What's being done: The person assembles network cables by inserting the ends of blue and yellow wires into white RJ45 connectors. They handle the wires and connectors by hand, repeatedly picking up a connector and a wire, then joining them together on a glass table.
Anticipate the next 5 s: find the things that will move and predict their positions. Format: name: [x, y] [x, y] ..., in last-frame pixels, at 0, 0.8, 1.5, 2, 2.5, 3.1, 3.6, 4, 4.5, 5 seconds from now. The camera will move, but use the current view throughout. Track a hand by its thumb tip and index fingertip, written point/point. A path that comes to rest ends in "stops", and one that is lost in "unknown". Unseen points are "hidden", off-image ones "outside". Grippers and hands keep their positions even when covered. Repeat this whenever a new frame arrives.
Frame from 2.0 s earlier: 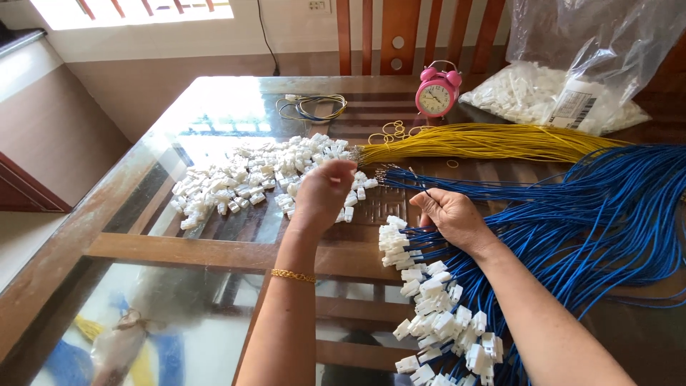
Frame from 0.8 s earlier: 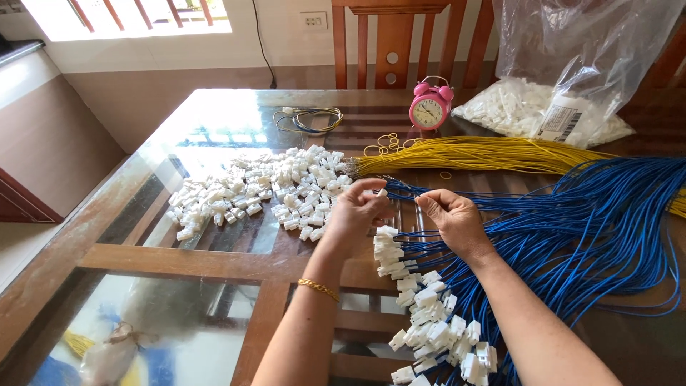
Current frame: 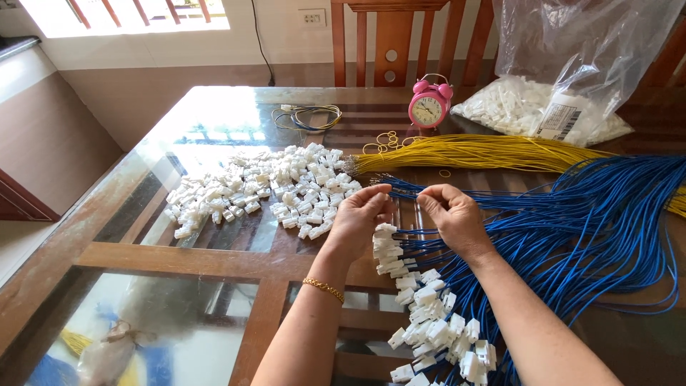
single blue wire: [413, 197] [412, 199] [410, 202] [410, 203] [407, 203] [406, 203] [406, 203] [416, 199] [426, 250] hidden
bundle of blue wires with white connectors: [436, 315] [436, 315] [436, 315] [436, 315] [436, 315] [436, 315] [436, 315] [436, 315] [440, 319] [448, 324]
left hand: [384, 195]/[389, 186] [377, 193]/[384, 187] [375, 191]/[384, 189] [380, 193]/[386, 187] [384, 193]/[390, 188] [389, 194]/[395, 188] [392, 196]/[397, 190] [393, 207]/[398, 202] [414, 242]/[412, 246] [439, 276]/[436, 274]
right hand: [415, 197]/[416, 198] [419, 198]/[417, 206] [414, 204]/[415, 209] [414, 205]/[414, 212] [413, 204]/[411, 208] [411, 204]/[410, 211] [410, 201]/[410, 212] [426, 190]/[419, 197] [431, 205]/[430, 199] [404, 197]/[406, 195]

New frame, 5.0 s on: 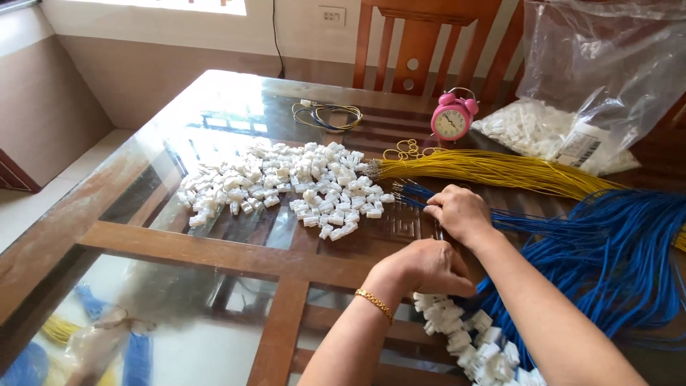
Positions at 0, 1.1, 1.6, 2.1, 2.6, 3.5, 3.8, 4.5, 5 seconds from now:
white plastic connector: hidden [400, 188] [408, 201] [413, 204] [416, 208] [422, 211] [418, 208] [423, 211] [424, 212]
small bunch of blue wires: [420, 200] [437, 205] [458, 186] [466, 193] [468, 199] [468, 203] stops
left hand: [473, 290]/[465, 288] [402, 193]/[401, 189] [410, 204]/[404, 190] [413, 209]/[410, 193] [417, 211]/[416, 198] [419, 210]/[423, 202] [413, 211]/[416, 199] [417, 211]/[414, 198] [421, 211]/[417, 199]
right hand: [428, 207]/[429, 205] [431, 214]/[436, 209] [451, 194]/[447, 195] [459, 199]/[456, 209] [460, 200]/[457, 212] [460, 206]/[453, 217] [462, 206]/[456, 219] [458, 211]/[456, 218] [457, 211]/[455, 218]

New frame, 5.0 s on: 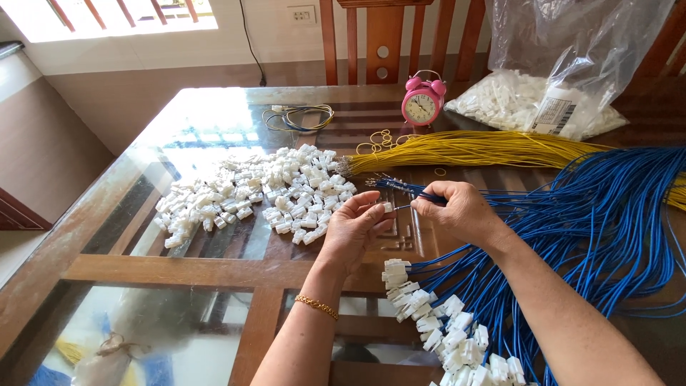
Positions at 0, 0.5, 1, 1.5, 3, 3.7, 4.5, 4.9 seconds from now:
left hand: [381, 207]/[378, 194] [379, 206]/[376, 192] [386, 209]/[383, 195] [388, 207]/[385, 193] [387, 206]/[386, 193] [390, 209]/[390, 197] [391, 208]/[390, 198] [396, 208]/[393, 197]

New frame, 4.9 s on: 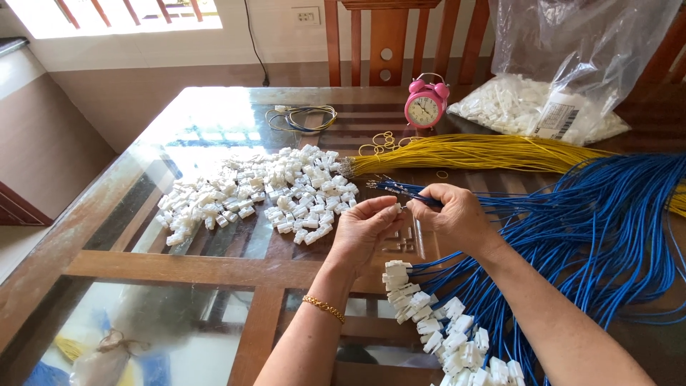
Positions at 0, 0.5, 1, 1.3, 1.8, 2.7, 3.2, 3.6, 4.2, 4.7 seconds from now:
white plastic connector: [396, 208] [397, 207] [395, 209] [394, 207] [398, 208] [393, 259] stops
small bunch of blue wires: [423, 199] [422, 201] [424, 201] [423, 203] [421, 204] [421, 203] [422, 192] [427, 187] [424, 196] [437, 185]
left hand: [399, 209]/[396, 198] [398, 209]/[394, 197] [394, 209]/[392, 199] [392, 209]/[392, 199] [395, 207]/[395, 197] [384, 199]/[387, 192] [385, 202]/[383, 189] [374, 195]/[381, 184] [380, 198]/[383, 198] [340, 193]/[343, 185]
right hand: [409, 207]/[413, 210] [409, 211]/[412, 210] [409, 209]/[417, 210] [408, 211]/[412, 212] [408, 210]/[407, 212] [406, 208]/[409, 214] [414, 194]/[412, 207] [417, 189]/[416, 200] [411, 200]/[411, 206] [421, 186]/[416, 196]

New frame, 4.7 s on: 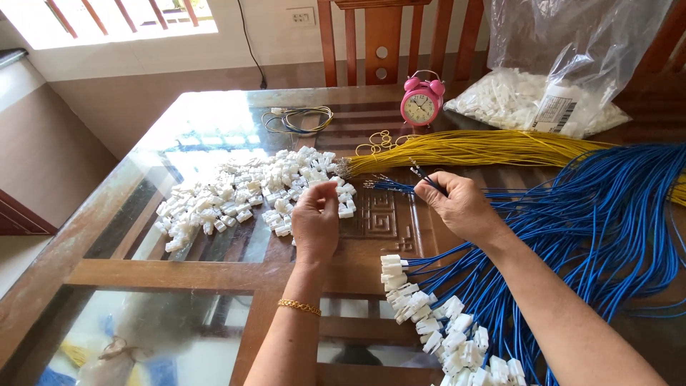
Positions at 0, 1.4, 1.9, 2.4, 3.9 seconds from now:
small bunch of blue wires: [432, 183] [428, 187] [428, 186] [427, 189] [420, 198]
left hand: [336, 194]/[338, 186] [390, 212]/[380, 191] [382, 210]/[377, 194] [381, 209]/[377, 193] [390, 212]/[390, 201]
right hand: [416, 184]/[412, 194] [407, 202]/[410, 200] [410, 202]/[411, 197] [412, 203]/[413, 198] [406, 206]/[409, 205]

